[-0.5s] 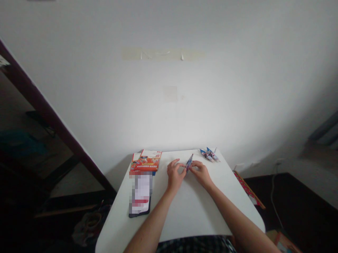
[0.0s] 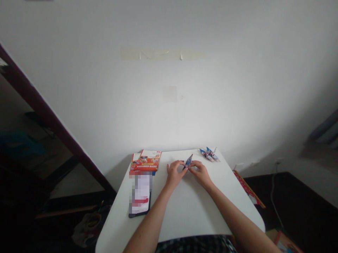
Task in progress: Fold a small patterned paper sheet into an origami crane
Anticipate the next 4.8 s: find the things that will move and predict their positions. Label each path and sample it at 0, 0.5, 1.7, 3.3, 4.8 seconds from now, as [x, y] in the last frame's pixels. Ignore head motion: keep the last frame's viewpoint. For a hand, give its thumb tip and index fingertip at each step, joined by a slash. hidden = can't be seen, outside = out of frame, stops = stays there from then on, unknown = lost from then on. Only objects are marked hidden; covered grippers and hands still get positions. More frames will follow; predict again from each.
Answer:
blue patterned origami paper: [189, 163] [189, 164] [189, 164] [187, 165] [187, 172]

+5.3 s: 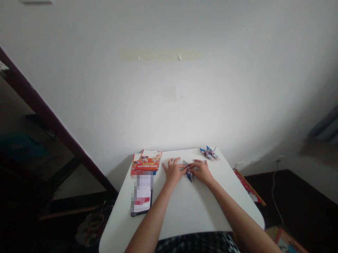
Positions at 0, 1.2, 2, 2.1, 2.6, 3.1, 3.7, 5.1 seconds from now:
left hand: [187, 170]/[186, 168] [190, 173]/[187, 168] [192, 177]/[187, 166] [192, 178]/[187, 165] [194, 184]/[187, 165] [190, 174]/[188, 165] [182, 171]/[181, 172] [184, 176]/[187, 169]

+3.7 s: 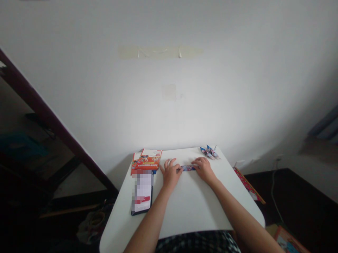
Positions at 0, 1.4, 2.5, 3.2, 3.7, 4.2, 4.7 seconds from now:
right hand: [194, 166]/[191, 164] [192, 169]/[188, 170] [191, 171]/[187, 171] [188, 169]/[187, 170] stops

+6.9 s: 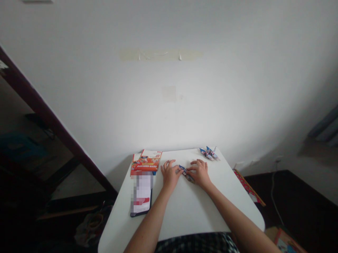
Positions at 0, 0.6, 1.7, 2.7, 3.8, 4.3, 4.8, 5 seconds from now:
blue patterned origami paper: [185, 173] [184, 172] [186, 167] [187, 171] [185, 166] stops

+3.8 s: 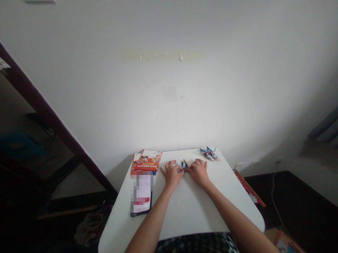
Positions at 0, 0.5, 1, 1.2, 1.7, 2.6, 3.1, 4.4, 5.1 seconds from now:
left hand: [183, 171]/[183, 172] [183, 170]/[182, 170] [183, 170]/[182, 170] [183, 170]/[182, 168] [183, 170]/[183, 169] [184, 170]/[183, 163] [183, 171]/[182, 164] [181, 169]/[181, 167] [184, 171]/[184, 168]
right hand: [188, 169]/[188, 170] [187, 168]/[189, 171] [189, 168]/[189, 171] [188, 167]/[189, 171] [188, 167]/[189, 167] [188, 169]/[185, 163] [188, 170]/[186, 167] stops

